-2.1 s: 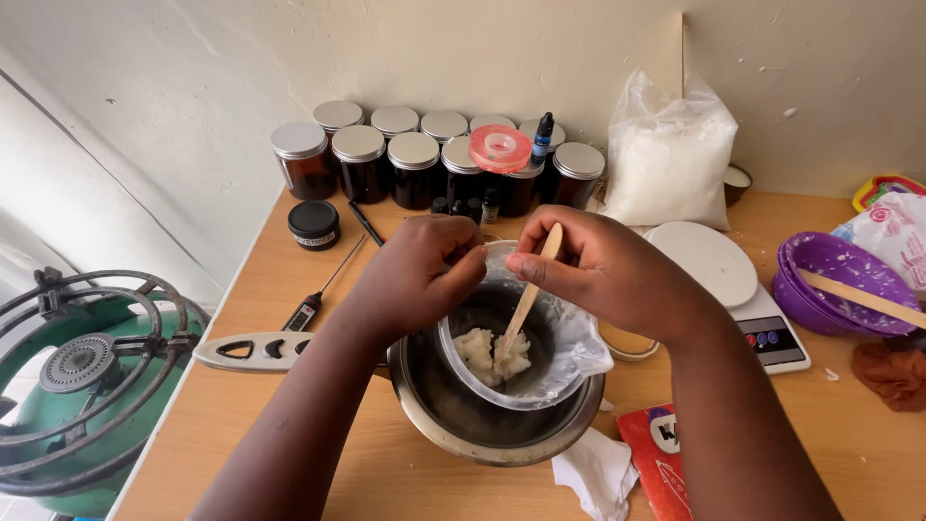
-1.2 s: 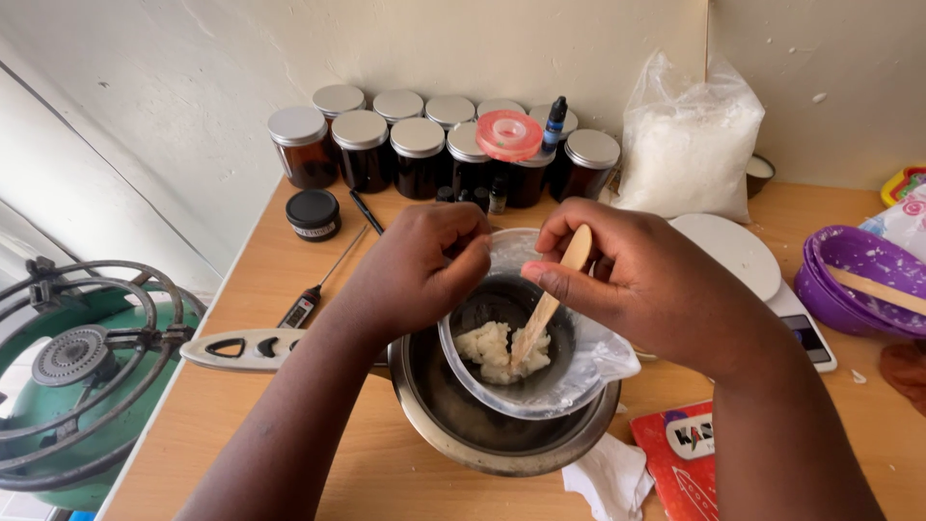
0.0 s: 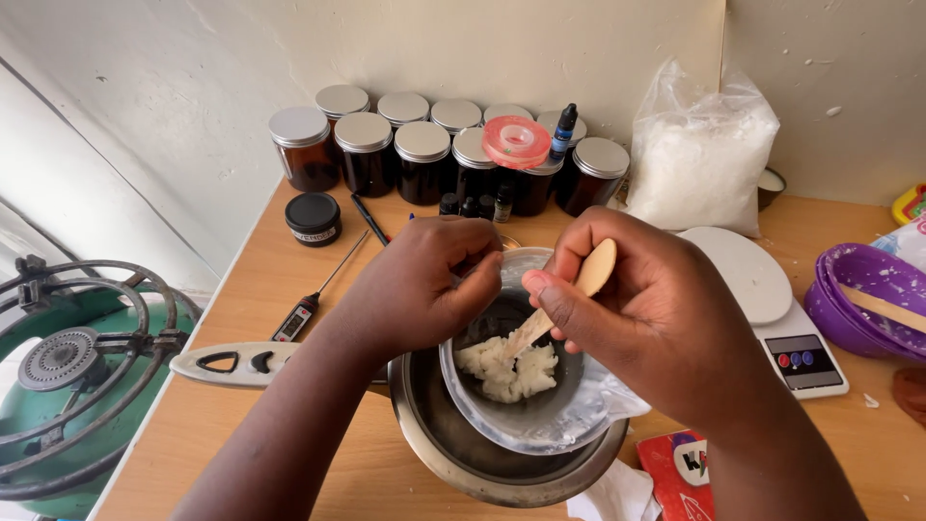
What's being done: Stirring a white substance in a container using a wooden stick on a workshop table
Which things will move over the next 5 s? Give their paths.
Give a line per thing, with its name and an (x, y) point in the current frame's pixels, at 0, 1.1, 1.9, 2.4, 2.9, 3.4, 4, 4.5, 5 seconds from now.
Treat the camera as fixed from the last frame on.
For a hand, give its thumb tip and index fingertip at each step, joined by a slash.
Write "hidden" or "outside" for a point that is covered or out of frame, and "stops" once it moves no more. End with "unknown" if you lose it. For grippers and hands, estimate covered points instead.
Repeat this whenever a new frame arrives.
wooden stirring stick: (561, 300) (540, 328) (558, 364) (557, 303) (546, 352) (555, 314) (548, 364) (547, 318) (568, 353)
right hand: (530, 284)/(568, 304) (536, 317)/(567, 341) (544, 369)/(542, 380) (571, 279)/(547, 294) (543, 327)/(534, 362) (561, 319)/(534, 319) (544, 346)/(530, 378) (547, 308)/(521, 326) (569, 334)/(555, 361)

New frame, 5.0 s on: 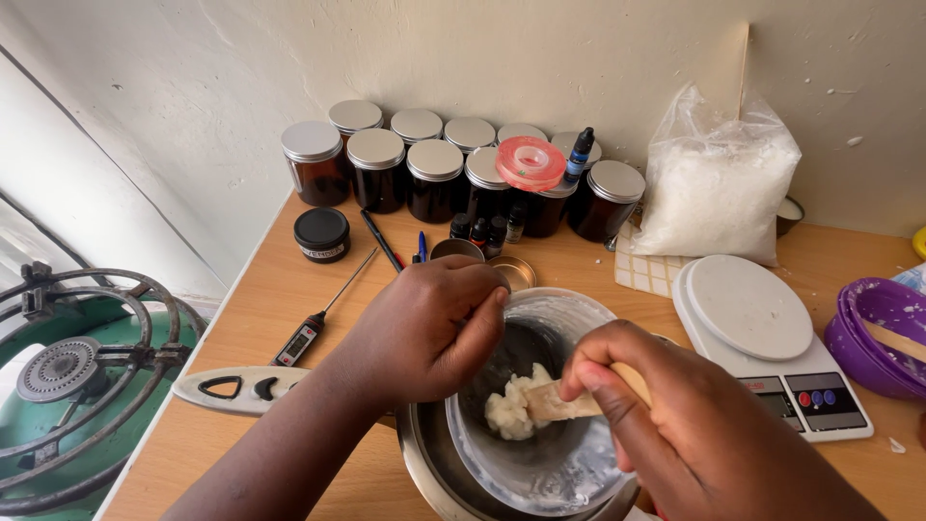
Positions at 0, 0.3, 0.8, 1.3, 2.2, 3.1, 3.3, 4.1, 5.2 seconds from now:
wooden stirring stick: (584, 394) (598, 366) (564, 391) (583, 363) (576, 352) (587, 375) (556, 366) (561, 393) (540, 394)
right hand: (586, 374)/(570, 401) (595, 378)/(572, 377) (571, 368)/(552, 389) (605, 381)/(559, 360) (583, 351)/(555, 358) (586, 374)/(568, 375) (567, 375)/(541, 372) (542, 377)/(538, 401) (532, 382)/(505, 397)

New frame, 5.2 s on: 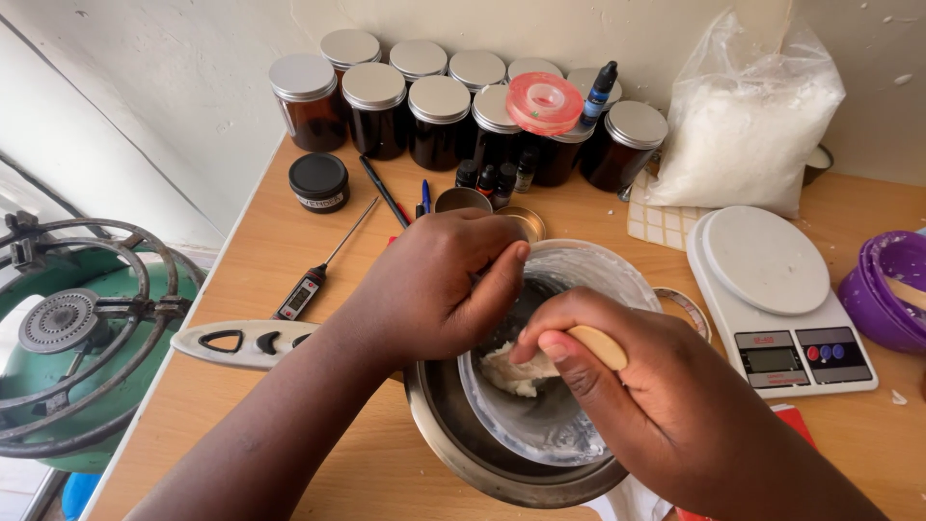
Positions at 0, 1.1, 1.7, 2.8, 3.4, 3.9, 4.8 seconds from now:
wooden stirring stick: (561, 356) (592, 312) (594, 338) (607, 313) (585, 348) (588, 310) (595, 287)
left hand: (523, 252)/(486, 283) (500, 271)/(485, 286) stops
right hand: (555, 345)/(522, 358) (591, 304)/(554, 300) (579, 325)/(574, 346) (600, 288)/(585, 307) (572, 332)/(578, 357) (591, 302)/(549, 303) (614, 262)/(577, 278)

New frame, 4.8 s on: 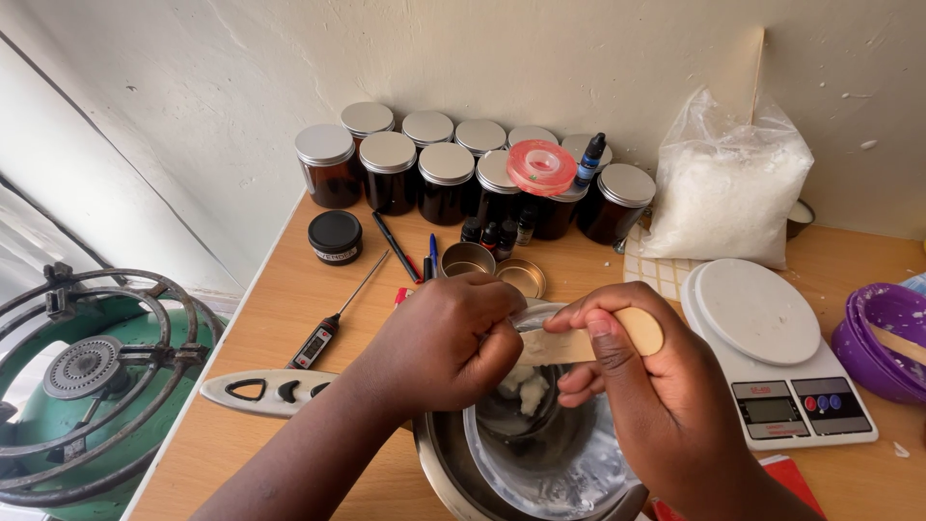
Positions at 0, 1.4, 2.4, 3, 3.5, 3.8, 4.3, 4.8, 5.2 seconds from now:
wooden stirring stick: (586, 340) (593, 372) (595, 364) (557, 397) (577, 369) (564, 404) (572, 376) (591, 375) (573, 366)
right hand: (602, 318)/(571, 331) (581, 348)/(570, 374) (586, 337)/(583, 356) (545, 381)/(536, 402) (567, 375)/(542, 364) (547, 392)/(544, 405) (561, 379)/(536, 360) (579, 370)/(581, 382) (568, 365)/(542, 366)

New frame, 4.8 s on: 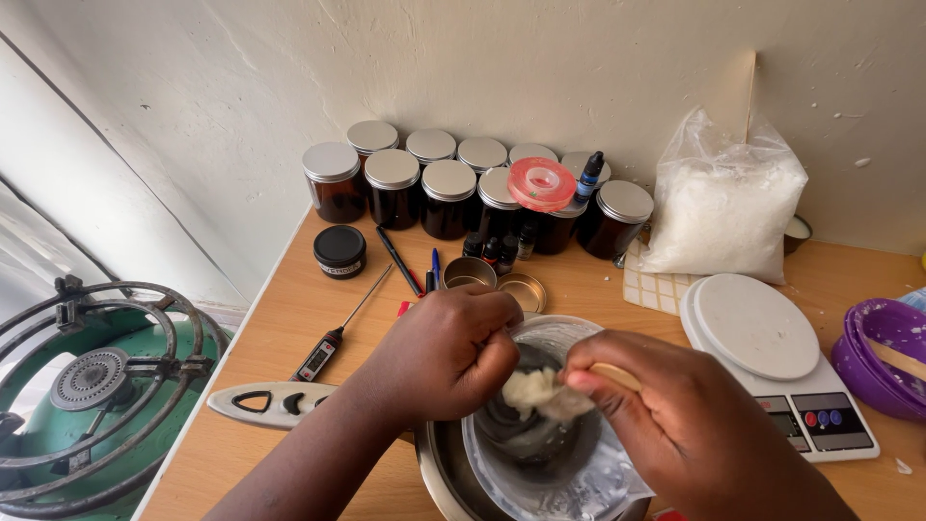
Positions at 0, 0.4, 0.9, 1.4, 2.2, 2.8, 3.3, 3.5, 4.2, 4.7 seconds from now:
wooden stirring stick: (587, 388) (570, 378) (595, 377) (582, 389) (576, 371) (577, 407) (564, 384) (555, 404) (568, 395) (567, 406)
right hand: (576, 383)/(578, 395) (564, 378)/(540, 379) (593, 354)/(587, 363) (558, 387)/(534, 377) (576, 378)/(559, 364) (566, 390)/(562, 399) (568, 375)/(540, 369) (557, 386)/(543, 396) (556, 394)/(543, 396) (561, 385)/(558, 397)

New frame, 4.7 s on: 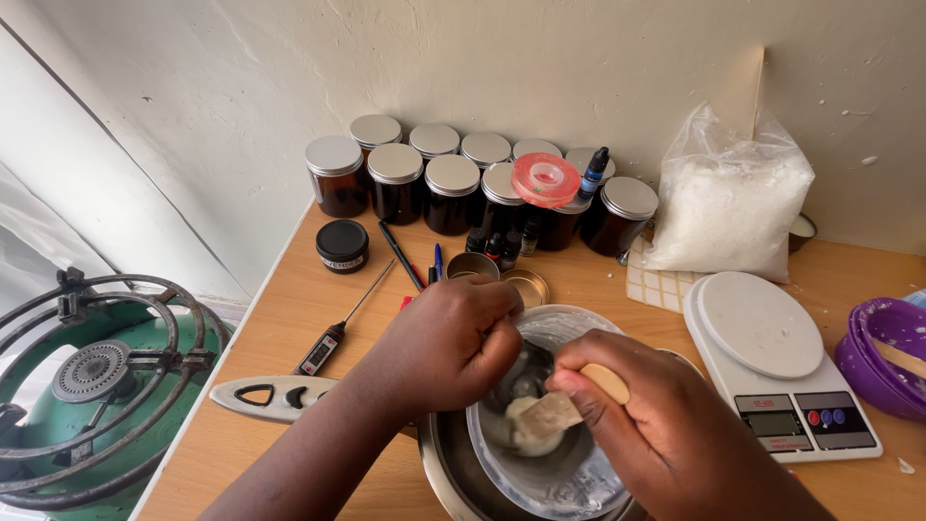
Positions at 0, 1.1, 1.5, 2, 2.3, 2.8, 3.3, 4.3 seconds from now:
wooden stirring stick: (572, 401) (566, 396) (608, 365) (590, 351) (565, 386) (600, 350) (586, 393) (567, 396)
right hand: (566, 380)/(562, 392) (561, 373)/(556, 391) (608, 335)/(585, 358) (591, 336)/(575, 335) (566, 370)/(549, 378) (602, 344)/(584, 335) (583, 377)/(569, 386) (565, 378)/(551, 387)

